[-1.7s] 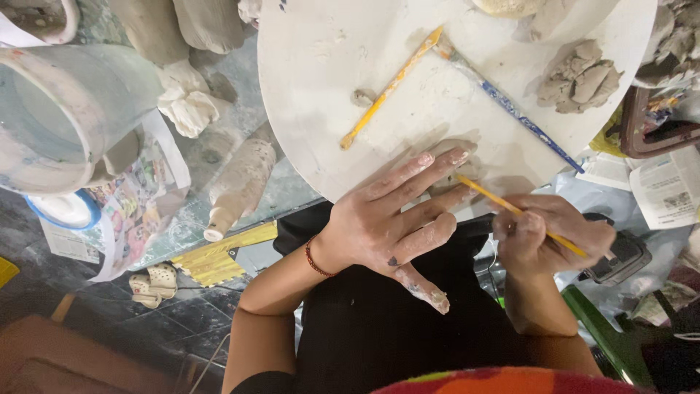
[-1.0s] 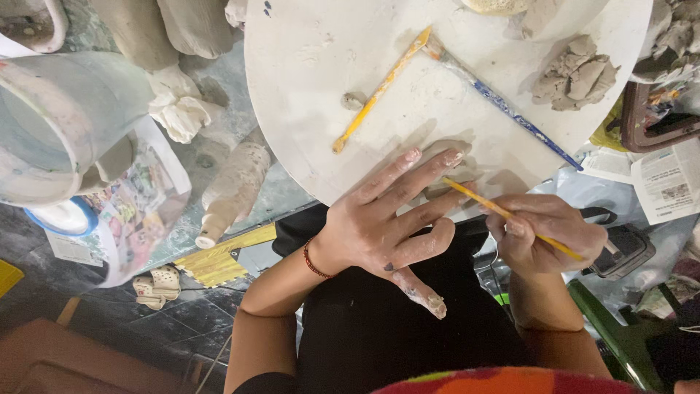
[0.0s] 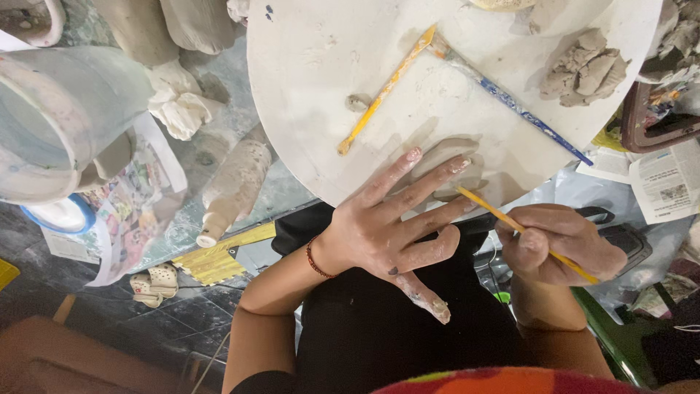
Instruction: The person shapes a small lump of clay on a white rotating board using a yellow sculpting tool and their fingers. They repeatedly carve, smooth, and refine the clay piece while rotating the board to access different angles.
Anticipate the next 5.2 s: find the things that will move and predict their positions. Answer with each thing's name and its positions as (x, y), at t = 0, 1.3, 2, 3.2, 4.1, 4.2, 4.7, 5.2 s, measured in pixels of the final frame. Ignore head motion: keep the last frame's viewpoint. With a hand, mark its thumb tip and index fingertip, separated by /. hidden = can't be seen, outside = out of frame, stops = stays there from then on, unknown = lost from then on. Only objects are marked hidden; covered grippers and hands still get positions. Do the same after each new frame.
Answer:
yellow sculpting tool: (527, 234) (569, 220) (550, 239) (532, 237) (545, 215) (525, 223) (510, 226) (499, 229)
left hand: (434, 326)/(459, 223) (442, 255)/(440, 207) (453, 264)/(429, 258) (439, 252)/(431, 244) (453, 219)/(446, 184) (456, 219)/(450, 177) (458, 209)/(448, 170) (459, 208)/(452, 166)
right hand: (533, 224)/(527, 221) (601, 223)/(605, 216) (580, 239)/(583, 220) (552, 227)/(553, 219) (572, 223)/(564, 204) (495, 245)/(497, 228) (523, 235)/(516, 231) (502, 236)/(514, 238)

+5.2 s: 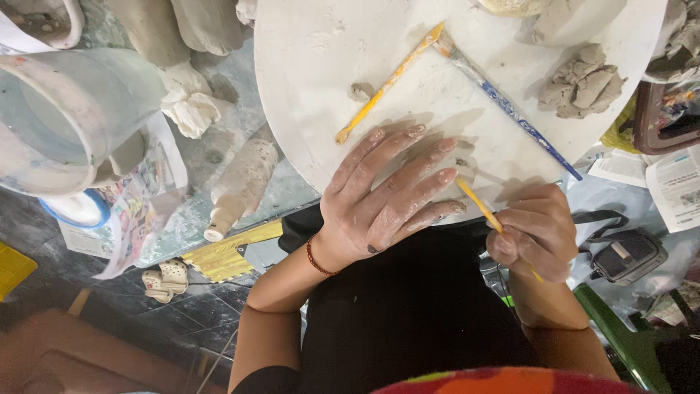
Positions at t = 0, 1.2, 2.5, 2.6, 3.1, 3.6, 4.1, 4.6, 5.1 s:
yellow sculpting tool: (499, 228) (491, 210) (495, 208) (499, 210) (506, 213) (522, 210) (577, 220) (576, 205) (588, 206)
left hand: (458, 206)/(450, 163) (454, 207)/(459, 158) (451, 205)/(457, 156) (453, 206)/(458, 155) (455, 206)/(458, 153) (445, 220)/(437, 145) (470, 191)/(580, 190) (463, 170)/(598, 209) (474, 163)/(607, 214)
right hand: (502, 234)/(514, 237) (485, 206)/(497, 211) (491, 205)/(505, 211) (492, 201)/(509, 208) (506, 208)/(525, 214) (534, 215)/(539, 211) (594, 235)/(613, 231) (582, 211)/(615, 218) (582, 210)/(619, 218)

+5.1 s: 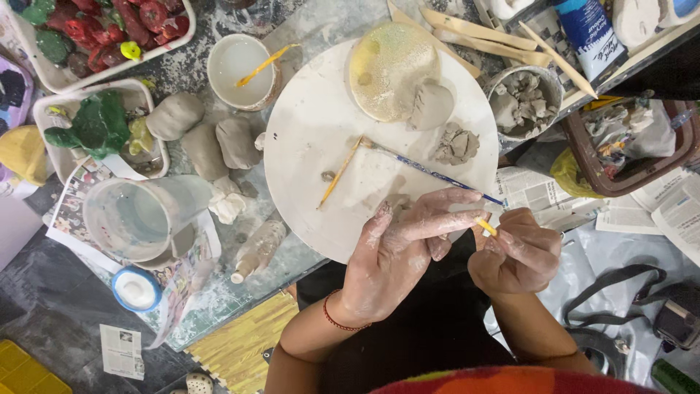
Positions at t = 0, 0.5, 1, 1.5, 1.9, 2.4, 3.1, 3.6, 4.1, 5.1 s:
yellow sculpting tool: (493, 231) (490, 232) (491, 249) (485, 243) (480, 248) (465, 232) (462, 226) (446, 233) (439, 240) (448, 248)
left hand: (379, 204)/(473, 224) (368, 199)/(464, 224) (370, 208)/(469, 241) (364, 215)/(460, 246) (355, 213)/(451, 238) (341, 212)/(436, 234) (334, 255)/(428, 217) (305, 262)/(358, 202) (324, 265)/(348, 201) (338, 268)/(359, 202)
right hand: (496, 236)/(508, 234) (494, 239)/(508, 235) (499, 260)/(506, 245) (493, 253)/(501, 237) (467, 241)/(487, 245) (468, 228)/(474, 227) (472, 219)/(478, 224) (456, 240)/(460, 238) (444, 243)/(451, 242) (454, 245)/(462, 249)

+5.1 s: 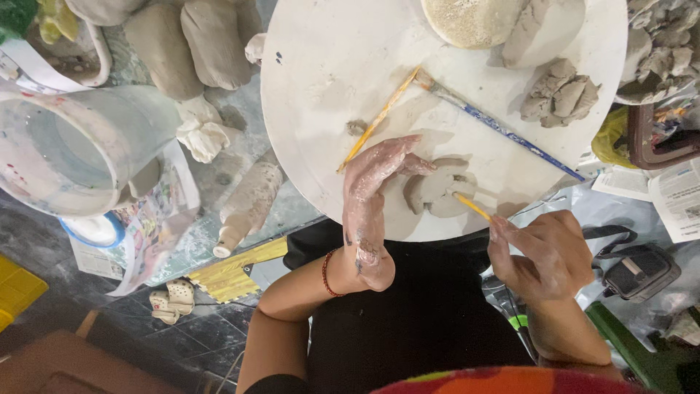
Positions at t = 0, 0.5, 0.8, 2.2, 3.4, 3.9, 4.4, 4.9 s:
yellow sculpting tool: (487, 217) (486, 205) (487, 207) (488, 217) (506, 247) (497, 240) (538, 259) (516, 249)
left hand: (361, 246)/(397, 153) (370, 237)/(403, 147) (374, 238)/(406, 152) (388, 230)/(408, 151) (401, 233)/(434, 164) (404, 234)/(435, 166) (404, 235)/(434, 166) (413, 235)/(438, 168)
right hand: (492, 214)/(507, 223) (495, 212)/(506, 218) (498, 210)/(508, 214) (499, 227)/(505, 229) (491, 239)/(505, 238) (470, 229)/(485, 217) (502, 256)/(514, 247) (501, 238)/(512, 243)

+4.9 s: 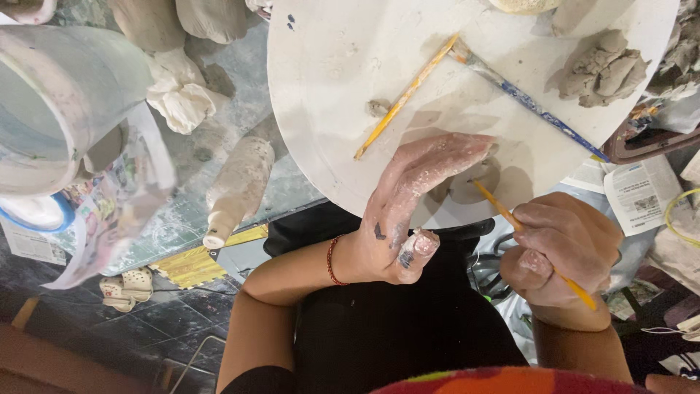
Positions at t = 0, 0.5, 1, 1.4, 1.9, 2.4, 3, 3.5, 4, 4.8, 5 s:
yellow sculpting tool: (534, 243) (539, 227) (536, 220) (551, 227) (581, 232) (532, 245) (531, 233) (551, 235) (596, 233) (510, 239) (463, 243)
small flat round clay piece: (468, 178) (468, 178) (468, 178) (468, 178) (468, 178) (468, 178) (468, 178) (468, 178) (466, 176) (450, 169) (448, 171)
left hand: (437, 230)/(465, 153) (436, 232)/(462, 156) (437, 233)/(462, 155) (445, 232)/(462, 157) (437, 232)/(458, 155) (434, 234)/(455, 156) (441, 235)/(459, 155) (436, 233)/(458, 152) (445, 222)/(457, 166) (442, 193)/(436, 162) (440, 190)/(429, 153)
right hand: (520, 231)/(526, 235) (529, 212)/(521, 213) (519, 219)/(512, 200) (533, 220)/(524, 210) (626, 262)/(589, 219) (510, 219)/(525, 231) (528, 237)/(517, 214) (539, 218)/(534, 209) (647, 267)/(613, 204) (480, 248)/(494, 240) (455, 257)/(470, 237)

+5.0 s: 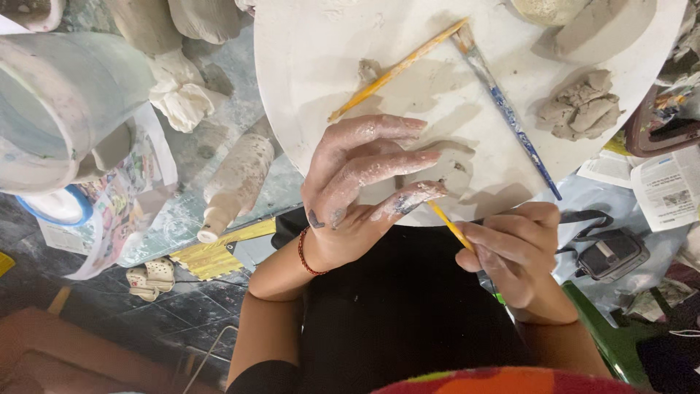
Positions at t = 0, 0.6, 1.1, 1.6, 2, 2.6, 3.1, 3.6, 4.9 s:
yellow sculpting tool: (466, 244) (465, 238) (539, 256) (552, 257) (548, 254) (525, 248) (475, 240) (479, 240) (493, 255)
left hand: (441, 191)/(429, 154) (437, 192)/(429, 155) (452, 275)/(446, 196) (453, 293)/(461, 204) (451, 288)/(461, 197) (459, 259)/(466, 203) (450, 230)/(487, 193) (453, 225)/(487, 185) (453, 220)/(479, 184)
right hand: (458, 258)/(473, 238) (457, 236)/(471, 229) (565, 255)/(579, 257) (578, 251)/(583, 241) (581, 248)/(572, 234) (487, 242)/(488, 224) (458, 252)/(481, 240) (482, 247)/(505, 252) (492, 256)/(511, 255)

